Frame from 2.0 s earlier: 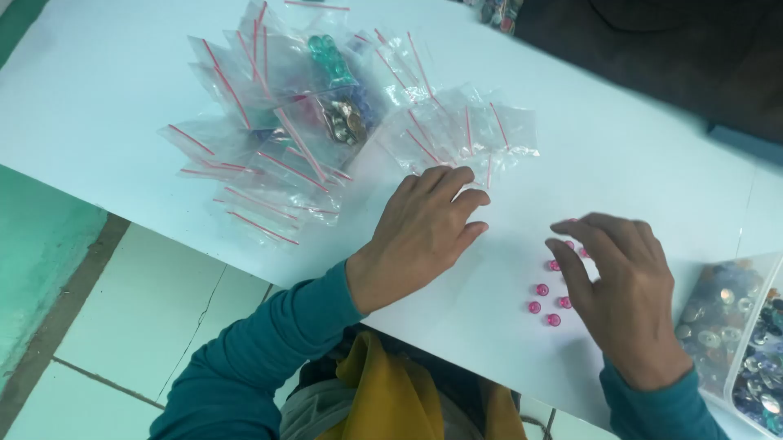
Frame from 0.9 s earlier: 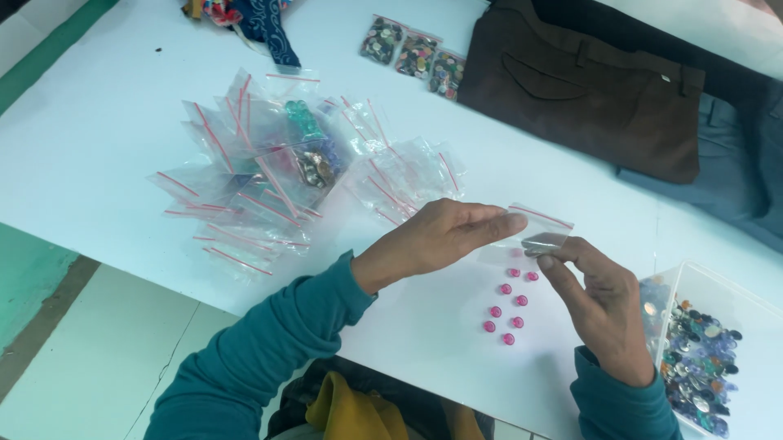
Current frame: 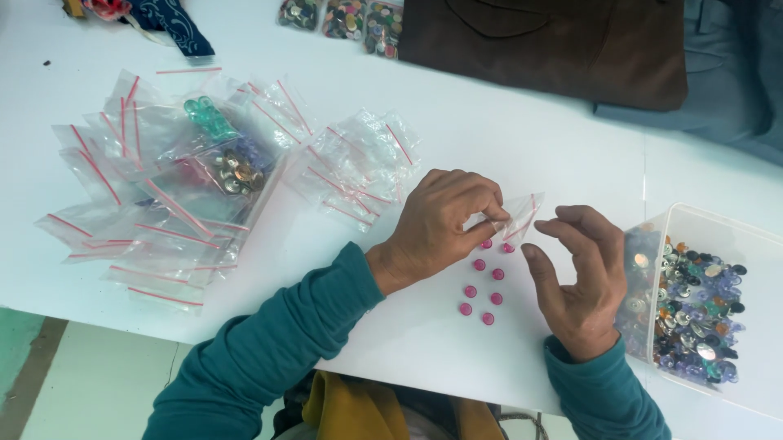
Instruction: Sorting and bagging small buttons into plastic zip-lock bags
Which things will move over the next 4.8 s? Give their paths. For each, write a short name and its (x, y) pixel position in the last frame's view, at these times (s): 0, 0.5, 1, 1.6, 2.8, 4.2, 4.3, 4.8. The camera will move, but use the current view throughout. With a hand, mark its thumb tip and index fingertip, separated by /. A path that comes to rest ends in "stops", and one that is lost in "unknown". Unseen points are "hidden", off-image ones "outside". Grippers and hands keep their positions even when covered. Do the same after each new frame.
small clear zip-lock bag: (514, 218) (505, 225) (503, 226) (484, 194) (493, 217) (491, 216) (491, 216) (495, 221)
pink button: (507, 247) (507, 247) (507, 247) (507, 247) (507, 247) (531, 220) (518, 221) hidden
left hand: (503, 220)/(495, 220) (512, 247)/(521, 199) (516, 252)/(524, 194) (500, 217)/(501, 161) (511, 246)/(514, 186) (505, 241)/(512, 185) (505, 241)/(512, 186) (505, 251)/(515, 191)
right hand: (531, 241)/(547, 221) (512, 245)/(522, 239) (520, 242)/(523, 240) (497, 228)/(498, 226) (529, 222)/(537, 208) (525, 226)/(535, 209) (523, 228)/(532, 208) (533, 227)/(540, 210)

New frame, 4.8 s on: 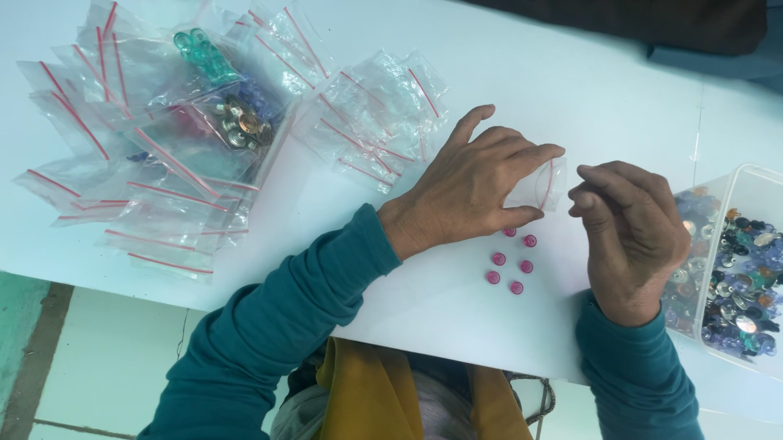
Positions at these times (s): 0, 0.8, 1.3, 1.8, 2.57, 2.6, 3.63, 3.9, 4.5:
small clear zip-lock bag: (536, 186) (530, 145) (538, 180) (539, 189) (542, 188) (543, 188) (544, 203) (545, 203) (538, 166)
pink button: (516, 287) (516, 287) (516, 287) (516, 287) hidden hidden hidden (586, 201) hidden
pink button: (509, 231) (552, 210) (583, 196) hidden hidden hidden hidden hidden hidden
left hand: (540, 219)/(558, 150) (537, 180)/(548, 112) (542, 216)/(562, 145) (539, 224)/(563, 157) (542, 224)/(564, 157) (542, 225)/(564, 157) (544, 231)/(570, 168) (545, 232)/(569, 167) (549, 205)/(560, 132)
right hand: (579, 193)/(589, 173) (493, 246)/(487, 226) (575, 202)/(589, 188) (567, 204)/(583, 187) (504, 319)/(500, 303) (501, 324)/(496, 310) (571, 216)/(581, 204) (571, 207)/(586, 188) (484, 286)/(489, 251)

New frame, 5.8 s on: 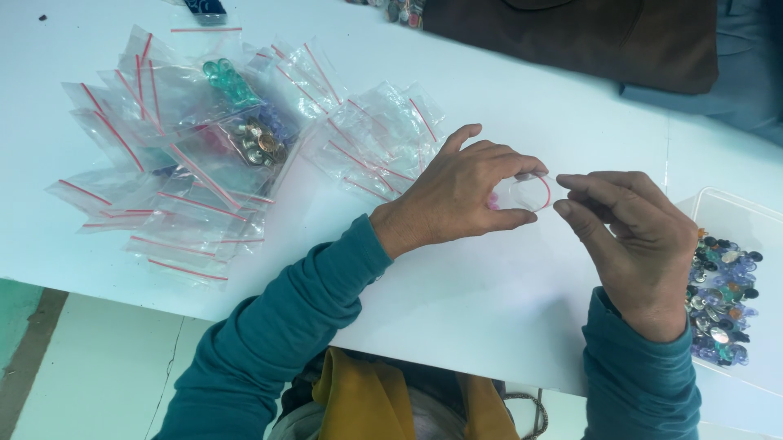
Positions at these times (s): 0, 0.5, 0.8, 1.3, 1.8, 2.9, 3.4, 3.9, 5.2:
small clear zip-lock bag: (520, 193) (522, 185) (505, 142) (551, 154) (559, 156) (555, 166) (550, 152) stops
left hand: (533, 221)/(540, 175) (534, 213)/(534, 165) (522, 164)/(503, 126) (534, 184)/(521, 118) (517, 191)/(532, 148) (527, 212)/(519, 195) (518, 177)/(509, 178) (524, 171)/(518, 178) (531, 179)/(529, 181)
right hand: (560, 203)/(568, 180) (586, 184)/(593, 166) (504, 207)/(524, 154) (514, 185)/(515, 164) (533, 180)/(530, 168) (531, 180)/(529, 181) (529, 178)/(526, 176) (536, 179)/(532, 178) (559, 167)/(547, 177)

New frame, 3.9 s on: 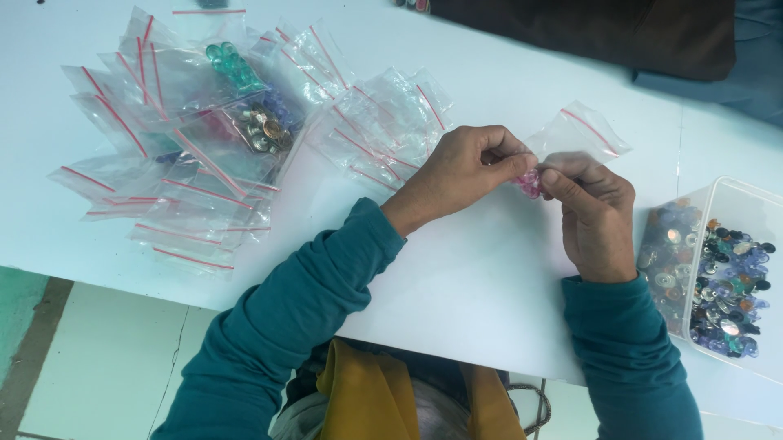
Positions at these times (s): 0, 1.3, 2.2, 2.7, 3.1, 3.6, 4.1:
small clear zip-lock bag: (565, 149) (561, 146) (554, 160) (549, 164) (532, 168) (525, 165) (528, 160)
left hand: (533, 160)/(527, 169) (540, 169)/(537, 171) (541, 172)/(532, 180) (544, 150)/(540, 139) (549, 156)/(547, 152) (534, 137)/(532, 142) (528, 147)/(521, 150)
right hand: (544, 169)/(541, 168) (568, 156)/(556, 167) (573, 162)/(571, 165) (568, 166)/(568, 167) (559, 165)/(558, 161) (569, 163)/(571, 163) (580, 156)/(582, 161)

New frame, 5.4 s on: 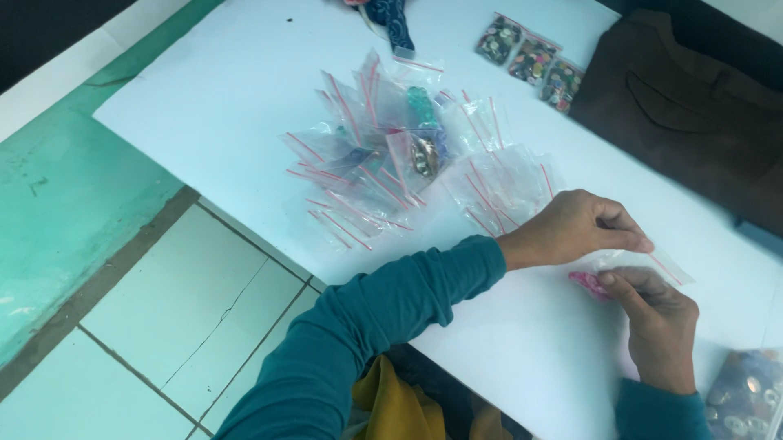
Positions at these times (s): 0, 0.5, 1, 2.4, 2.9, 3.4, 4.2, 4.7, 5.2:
small clear zip-lock bag: (628, 273) (622, 232) (435, 98) hidden hidden hidden hidden hidden hidden
left hand: (647, 248)/(642, 244) (592, 241)/(610, 200) (453, 295)/(467, 295) (712, 416)/(735, 378) (756, 407)/(760, 422) (756, 423)/outside (733, 408)/(740, 435) (766, 398)/(761, 420) outside
right hand: (604, 277)/(604, 280) (594, 243)/(585, 261) (427, 111)/(428, 92) outside outside outside outside outside outside

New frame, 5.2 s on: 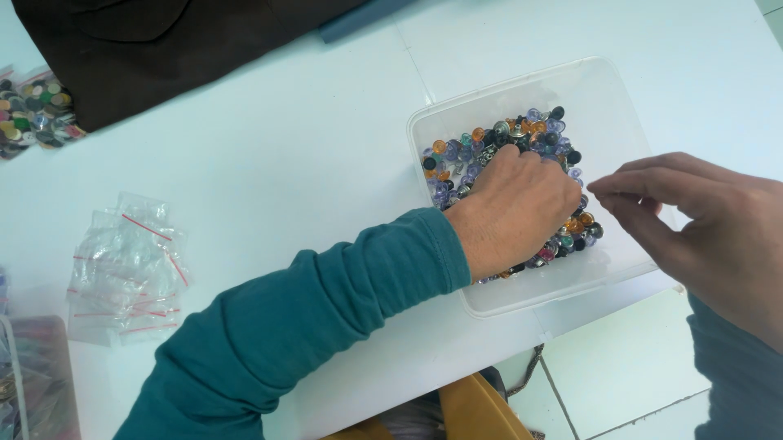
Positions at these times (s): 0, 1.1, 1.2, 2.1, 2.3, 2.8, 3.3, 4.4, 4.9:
silver metal button: hidden hidden hidden hidden hidden hidden (500, 187) (264, 262) (265, 262)
silver metal button: hidden hidden hidden hidden hidden hidden (514, 193) (293, 251) (281, 251)
left hand: (524, 204)/(548, 217) (245, 193)/(248, 205) (243, 191)/(247, 206) (458, 162)/(475, 182) (490, 174)/(508, 188) (480, 167)/(484, 182) (494, 200)/(504, 183) (265, 269)/(254, 252) (258, 254)/(247, 238)
right hand: (604, 201)/(595, 191) (292, 208)/(284, 200) (288, 210)/(281, 202) (544, 196)/(536, 192) (546, 203)/(534, 195) (534, 207)/(529, 192) (521, 195)/(525, 208) (304, 256)/(302, 245) (287, 261)/(285, 235)

